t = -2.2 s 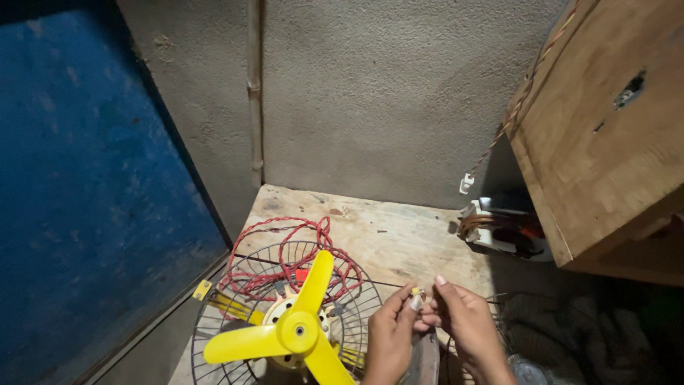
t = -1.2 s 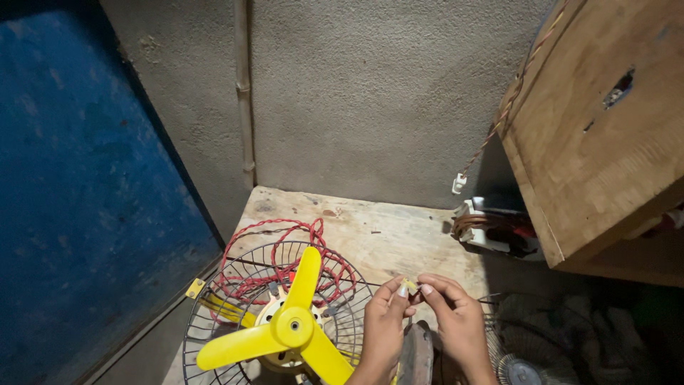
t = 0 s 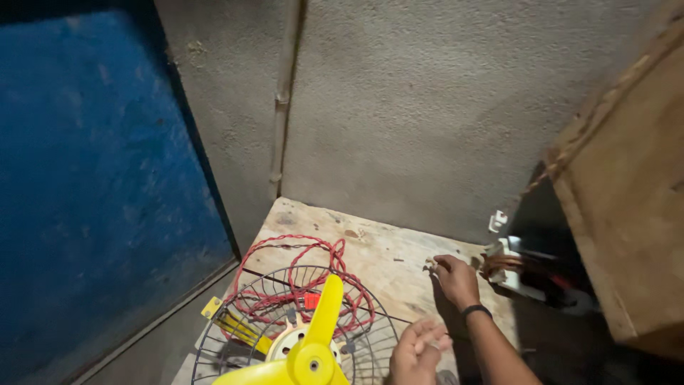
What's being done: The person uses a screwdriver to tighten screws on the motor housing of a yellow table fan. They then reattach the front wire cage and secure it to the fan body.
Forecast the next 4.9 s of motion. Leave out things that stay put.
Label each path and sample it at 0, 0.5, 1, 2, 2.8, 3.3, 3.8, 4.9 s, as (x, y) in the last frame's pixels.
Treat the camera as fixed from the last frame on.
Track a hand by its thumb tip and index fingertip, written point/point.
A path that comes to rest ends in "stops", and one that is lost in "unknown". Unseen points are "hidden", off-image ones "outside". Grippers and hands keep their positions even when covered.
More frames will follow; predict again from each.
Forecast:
yellow table fan: (305, 355) (305, 355) (305, 355) (313, 380) (331, 359) (359, 376) outside outside
left hand: (433, 347)/(431, 322) (431, 337)/(427, 317) (466, 375)/(460, 343) (224, 374)/(225, 315) (237, 369)/(224, 283) outside/(361, 288) outside/(410, 304) outside/(453, 357)
right hand: (436, 264)/(436, 256) (428, 263)/(433, 251) (434, 362)/(436, 343) outside/(464, 372) outside/(444, 359) (400, 355)/(397, 336) (533, 372)/(534, 361) outside/(495, 377)

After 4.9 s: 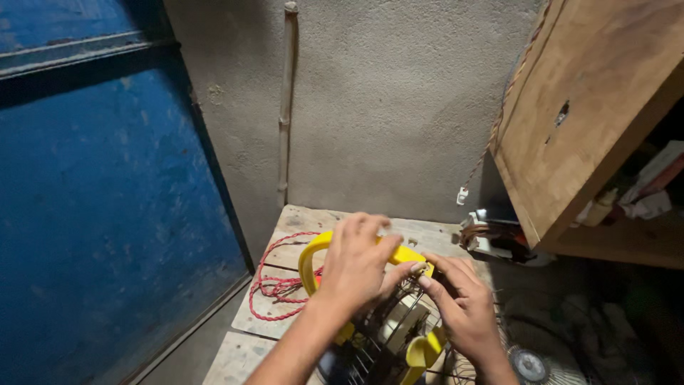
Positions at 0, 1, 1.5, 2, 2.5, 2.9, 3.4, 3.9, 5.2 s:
yellow table fan: (398, 321) (354, 306) (324, 289) (319, 275) (315, 269) (315, 274) (316, 277) (321, 282) (310, 273)
blue-handled screwdriver: hidden hidden (396, 329) (396, 329) (396, 329) (396, 329) (396, 329) (396, 329) (420, 330)
left hand: (414, 269)/(393, 240) (363, 217)/(360, 225) (315, 197)/(317, 213) (332, 227)/(310, 209) (322, 212)/(309, 203) (322, 210)/(307, 209) (329, 209)/(311, 212) (339, 209)/(319, 212) (308, 186)/(301, 198)
right hand: (425, 283)/(424, 257) (356, 254)/(379, 209) (346, 259)/(365, 209) (344, 220)/(336, 205) (334, 219)/(328, 204) (335, 220)/(333, 211) (344, 223)/(338, 215) (342, 218)/(346, 217) (411, 325)/(422, 317)

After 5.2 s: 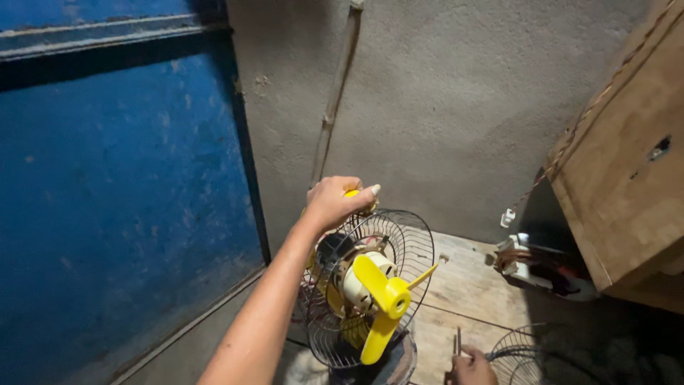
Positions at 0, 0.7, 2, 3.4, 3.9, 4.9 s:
blue-handled screwdriver: (458, 353) (427, 235) (432, 230) (444, 234) (443, 240) (449, 240)
left hand: (376, 192)/(361, 202) (374, 190)/(360, 200) (383, 192)/(365, 204) (392, 198)/(370, 206) stops
right hand: (448, 346)/(459, 338) (426, 249)/(422, 223) (430, 236)/(431, 217) (453, 239)/(469, 244) (445, 244)/(464, 251) (452, 253)/(463, 235)

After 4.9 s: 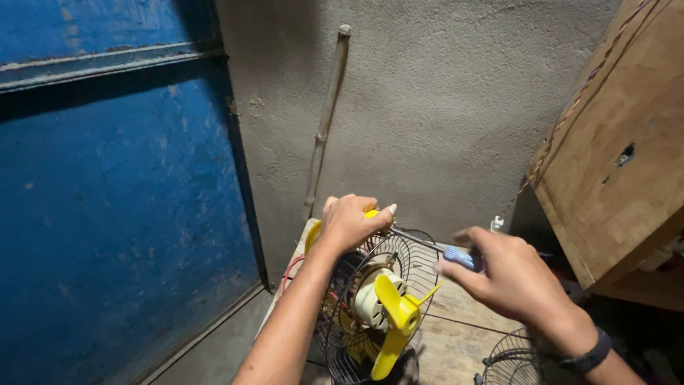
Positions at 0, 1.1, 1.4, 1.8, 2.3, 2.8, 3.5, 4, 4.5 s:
right hand: (447, 265)/(457, 247) (453, 251)/(461, 253) (451, 257)/(457, 239) (456, 248)/(463, 252) (454, 252)/(457, 252) (461, 255)/(465, 256) (454, 261)/(455, 244) (458, 256)/(460, 252) (455, 255)/(458, 260)

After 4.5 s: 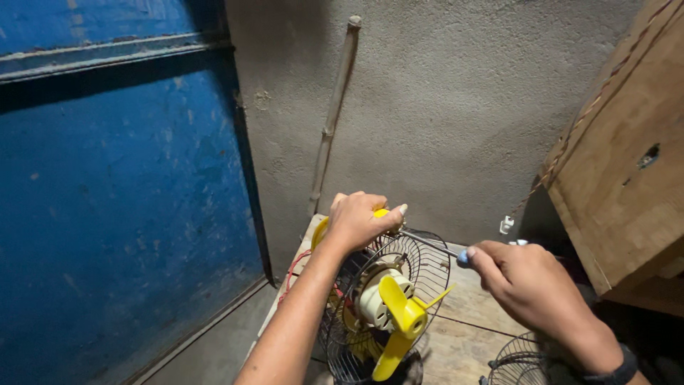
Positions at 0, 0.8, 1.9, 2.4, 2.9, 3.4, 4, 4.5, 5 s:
blue-handled screwdriver: (458, 257) (470, 247) (454, 245) (454, 247) (452, 246) (451, 246) (452, 242) (450, 250) (456, 242)
left hand: (405, 212)/(379, 220) (400, 209)/(377, 218) (396, 206)/(372, 216) (393, 208)/(372, 217) (393, 207)/(372, 217) (392, 207)/(372, 218) (394, 208)/(373, 217) (394, 209)/(371, 218) (399, 214)/(377, 220)
right hand: (468, 253)/(470, 258) (469, 257)/(476, 243) (458, 253)/(461, 239) (460, 255)/(462, 244) (459, 255)/(459, 242) (457, 255)/(458, 244) (462, 248)/(465, 239) (457, 250)/(465, 259) (464, 257)/(468, 235)

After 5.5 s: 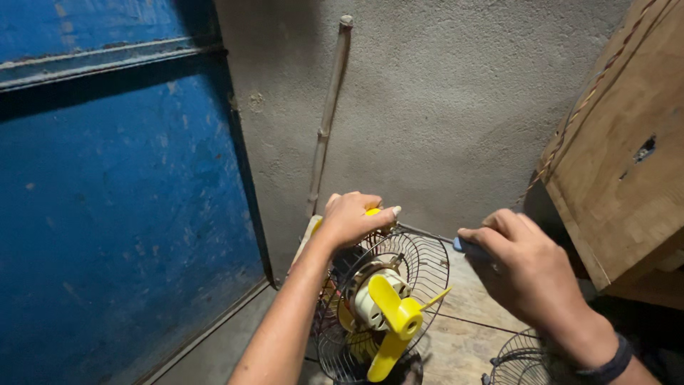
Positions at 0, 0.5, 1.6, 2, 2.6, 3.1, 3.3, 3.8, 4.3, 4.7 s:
blue-handled screwdriver: (454, 243) (456, 243) (456, 246) (456, 253) (455, 251) (455, 252) (456, 253) (475, 254) (432, 212) (438, 210)
left hand: (396, 214)/(376, 219) (397, 215)/(376, 220) (399, 213)/(377, 220) (400, 213)/(378, 221) (399, 213)/(377, 221) (400, 214)/(378, 222) (400, 213)/(377, 221) (400, 211)/(378, 220) (409, 214)/(390, 210) (414, 216)/(393, 215)
right hand: (466, 258)/(467, 238) (468, 259)/(464, 234) (468, 261)/(464, 237) (460, 260)/(463, 245) (463, 254)/(462, 245) (453, 264)/(465, 244) (456, 261)/(459, 247) (463, 265)/(460, 260) (413, 225)/(413, 232) (418, 232)/(416, 223)

